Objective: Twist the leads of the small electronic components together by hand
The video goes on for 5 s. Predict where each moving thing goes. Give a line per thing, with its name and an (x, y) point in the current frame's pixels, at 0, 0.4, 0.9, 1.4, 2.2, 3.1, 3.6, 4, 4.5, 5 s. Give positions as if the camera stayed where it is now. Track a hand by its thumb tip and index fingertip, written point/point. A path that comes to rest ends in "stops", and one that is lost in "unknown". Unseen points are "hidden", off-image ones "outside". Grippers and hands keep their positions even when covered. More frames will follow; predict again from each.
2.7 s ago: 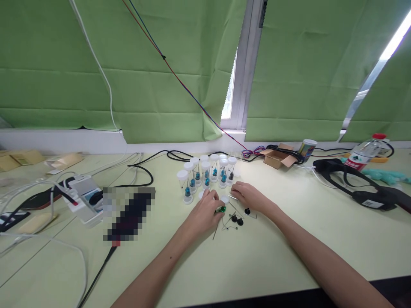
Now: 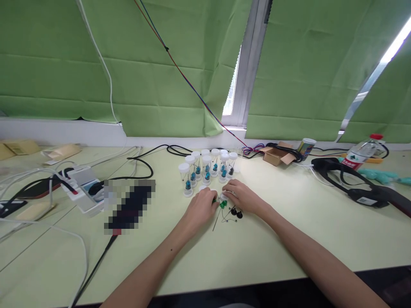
shiny green component: (215, 197) (216, 195) (218, 189) (214, 186) hidden hidden hidden hidden hidden hidden
left hand: (216, 201)/(215, 206) (216, 193)/(218, 198) (218, 182)/(220, 189) (215, 182)/(214, 181) (213, 181)/(211, 181) (215, 181)/(211, 182) (217, 182)/(213, 182) stops
right hand: (225, 192)/(222, 194) (229, 187)/(225, 189) (231, 185)/(227, 189) (235, 184)/(244, 192) (237, 188)/(247, 199) (231, 191)/(233, 194) (227, 203)/(232, 205) (226, 217)/(228, 212) (229, 218)/(228, 218) (235, 211)/(234, 217)

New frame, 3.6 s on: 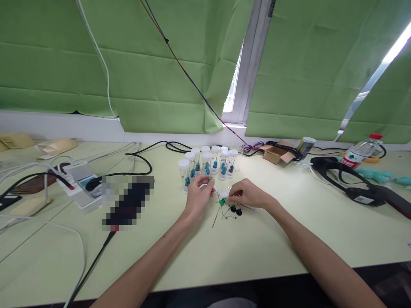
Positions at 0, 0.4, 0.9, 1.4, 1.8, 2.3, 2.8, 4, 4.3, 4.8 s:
thin metal rod: (216, 217) (216, 217) (218, 219) (222, 217) stops
thin metal lead: (227, 211) hidden hidden hidden hidden hidden (229, 203) (231, 182) (229, 183) (228, 184)
left hand: (216, 179)/(213, 179) (217, 180)/(214, 180) (218, 181)/(214, 181) (218, 181)/(215, 181) (218, 181)/(215, 182) (219, 182)/(216, 182) (220, 182)/(217, 183) (227, 194)/(228, 193) stops
right hand: (227, 200)/(231, 202) (225, 214)/(227, 209) (228, 215)/(227, 215) (234, 209)/(233, 214) (238, 209)/(228, 212) (237, 210)/(233, 213) (235, 204)/(232, 204) (236, 174)/(237, 175) stops

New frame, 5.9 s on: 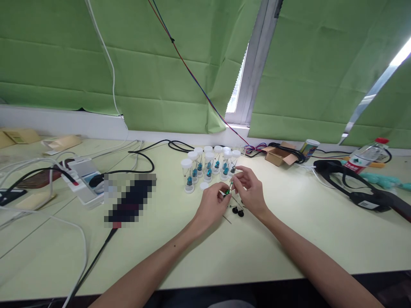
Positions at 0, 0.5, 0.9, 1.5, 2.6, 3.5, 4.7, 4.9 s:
shiny green component: (227, 192) (228, 192) (227, 192) (227, 191) (215, 180) (218, 182) stops
thin metal lead: (230, 184) (231, 183) (230, 183) (230, 182) hidden hidden (221, 174) (222, 175)
left hand: (231, 195)/(232, 194) (234, 194)/(233, 192) (233, 194)/(232, 192) (233, 192)/(231, 191) (222, 180)/(219, 180) (224, 182)/(223, 179) (225, 185)/(225, 182) (225, 185)/(224, 183)
right hand: (235, 179)/(235, 170) (234, 179)/(231, 173) (236, 177)/(229, 171) (237, 176)/(231, 171) (226, 191)/(221, 191) (224, 193)/(220, 196) stops

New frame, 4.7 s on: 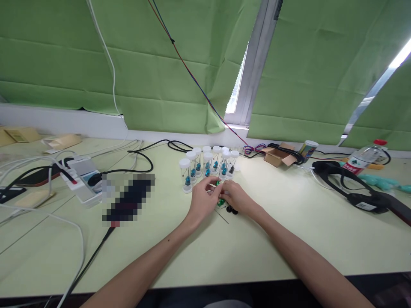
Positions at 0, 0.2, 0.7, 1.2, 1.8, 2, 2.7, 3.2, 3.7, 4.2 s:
shiny green component: (218, 183) (219, 184) (219, 185) (220, 185) (220, 189) (220, 189) (222, 190) stops
right hand: (221, 194)/(220, 198) (222, 193)/(220, 199) (225, 184)/(224, 187) (227, 181)/(226, 185) (225, 183)/(224, 187) (225, 184)/(223, 188) (226, 183)/(225, 187) (228, 182)/(226, 186) stops

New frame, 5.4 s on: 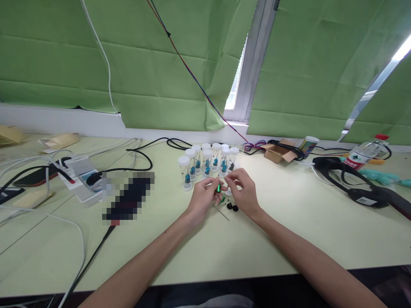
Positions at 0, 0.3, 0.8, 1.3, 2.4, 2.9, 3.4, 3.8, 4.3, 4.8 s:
right hand: (229, 178)/(227, 182) (229, 179)/(227, 183) (225, 181)/(223, 186) (224, 182)/(222, 186) (222, 184)/(220, 187) (222, 183)/(219, 186) (223, 182)/(221, 188) (223, 182)/(221, 188) (232, 174)/(230, 177) (234, 182)/(233, 184)

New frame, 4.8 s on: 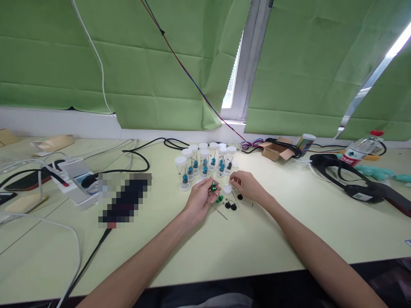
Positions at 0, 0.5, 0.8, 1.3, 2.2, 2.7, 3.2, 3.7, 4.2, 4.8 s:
short silvery pin: (232, 188) (232, 188) hidden hidden (225, 176) (223, 178) (222, 180) (219, 183) stops
left hand: (213, 177)/(216, 184) (214, 178)/(216, 185) (216, 177)/(218, 185) (216, 178)/(218, 186) (216, 177)/(217, 186) (217, 177)/(217, 185) (218, 178)/(218, 186) (222, 180)/(221, 188) stops
right hand: (232, 181)/(231, 184) (235, 186)/(234, 188) (234, 186)/(235, 189) (234, 187)/(234, 189) (230, 176)/(223, 177) (228, 178)/(220, 174) (228, 178)/(222, 179) (226, 178)/(222, 185) stops

